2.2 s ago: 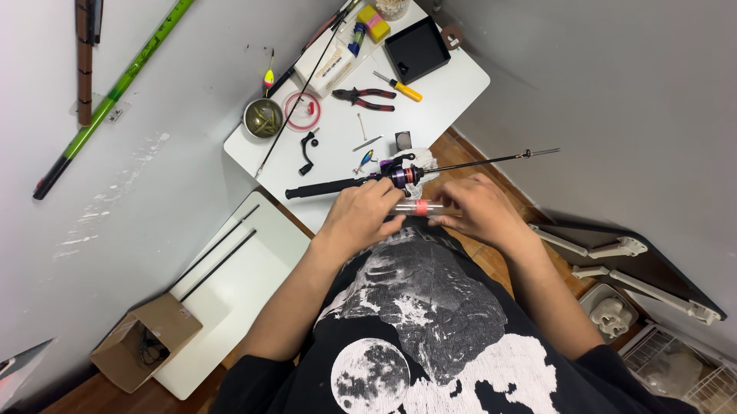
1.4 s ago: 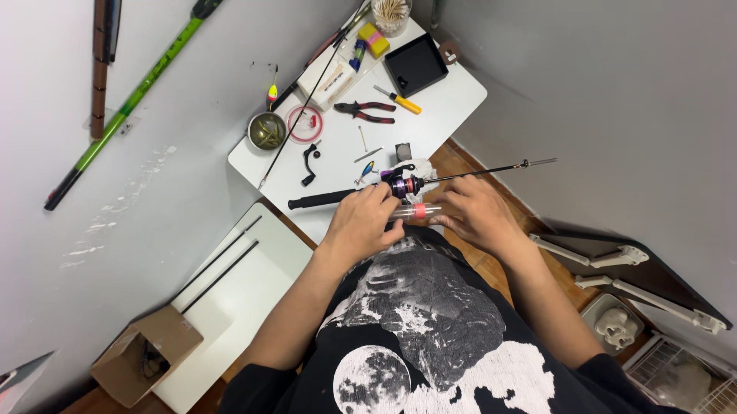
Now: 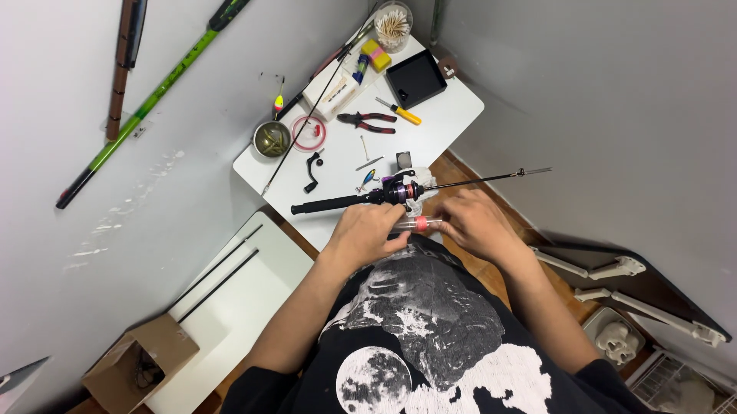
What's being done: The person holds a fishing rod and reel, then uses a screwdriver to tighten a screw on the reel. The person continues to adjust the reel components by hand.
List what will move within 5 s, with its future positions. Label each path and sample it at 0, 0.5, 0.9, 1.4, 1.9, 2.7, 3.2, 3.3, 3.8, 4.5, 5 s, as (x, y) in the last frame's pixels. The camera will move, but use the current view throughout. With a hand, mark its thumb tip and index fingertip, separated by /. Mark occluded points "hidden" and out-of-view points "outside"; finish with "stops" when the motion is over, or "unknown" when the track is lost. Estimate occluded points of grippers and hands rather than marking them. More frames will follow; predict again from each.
right hand: (433, 229)/(441, 217) (434, 234)/(440, 219) (431, 242)/(444, 216) (430, 243)/(439, 214) (436, 237)/(439, 219) (440, 237)/(440, 218) (438, 238)/(441, 218) (436, 235)/(439, 220) (434, 230)/(443, 216) (436, 226)/(443, 214) (440, 235)/(438, 218)

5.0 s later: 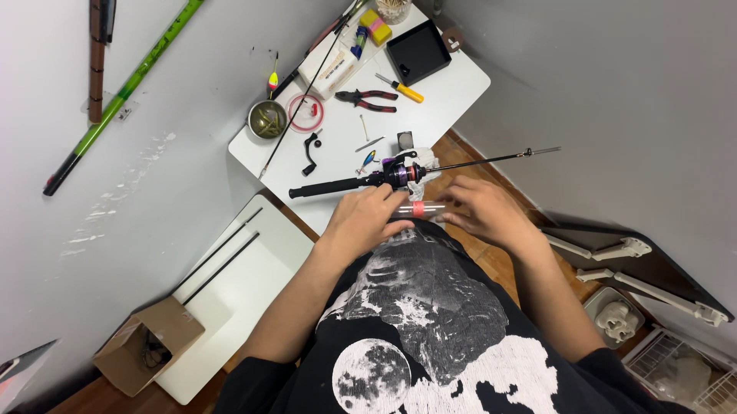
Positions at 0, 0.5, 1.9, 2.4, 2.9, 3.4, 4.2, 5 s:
left hand: (412, 228)/(403, 198) (416, 230)/(394, 206) (403, 218)/(394, 200) (412, 218)/(394, 203) (405, 219)/(398, 201) stops

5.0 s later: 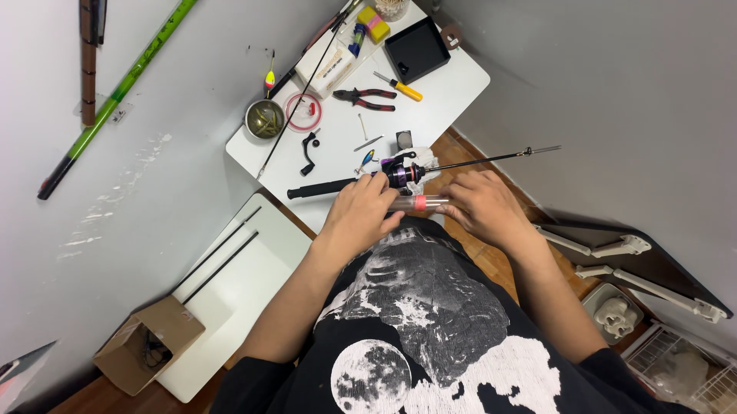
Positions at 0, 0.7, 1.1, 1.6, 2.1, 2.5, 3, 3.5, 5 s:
right hand: (440, 213)/(445, 195) (434, 227)/(444, 198) (440, 215)/(446, 198) (437, 230)/(448, 201) (441, 216)/(449, 205) (440, 227)/(446, 201) (435, 229)/(441, 201) (442, 223)/(443, 191) (441, 222)/(449, 199)

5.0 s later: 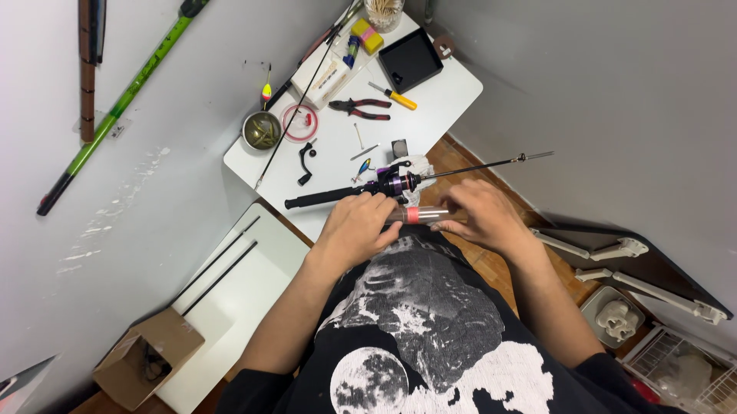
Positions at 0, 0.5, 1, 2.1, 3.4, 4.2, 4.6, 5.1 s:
left hand: (399, 227)/(390, 212) (398, 228)/(388, 214) (398, 229)/(390, 213) (399, 228)/(390, 210) (397, 234)/(389, 213) (399, 234)/(388, 218) (401, 236)/(386, 217) (411, 243)/(392, 216)

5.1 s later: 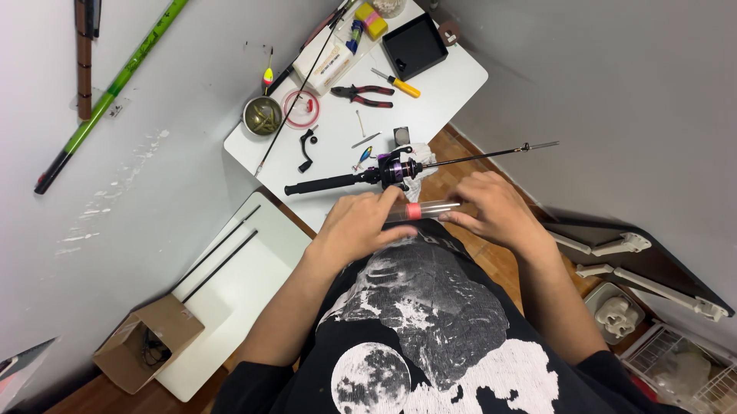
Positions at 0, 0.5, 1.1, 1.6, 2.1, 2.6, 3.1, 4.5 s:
left hand: (415, 232)/(396, 204) (414, 229)/(398, 202) (407, 232)/(398, 209) (404, 233)/(398, 203) (405, 227)/(400, 198) stops

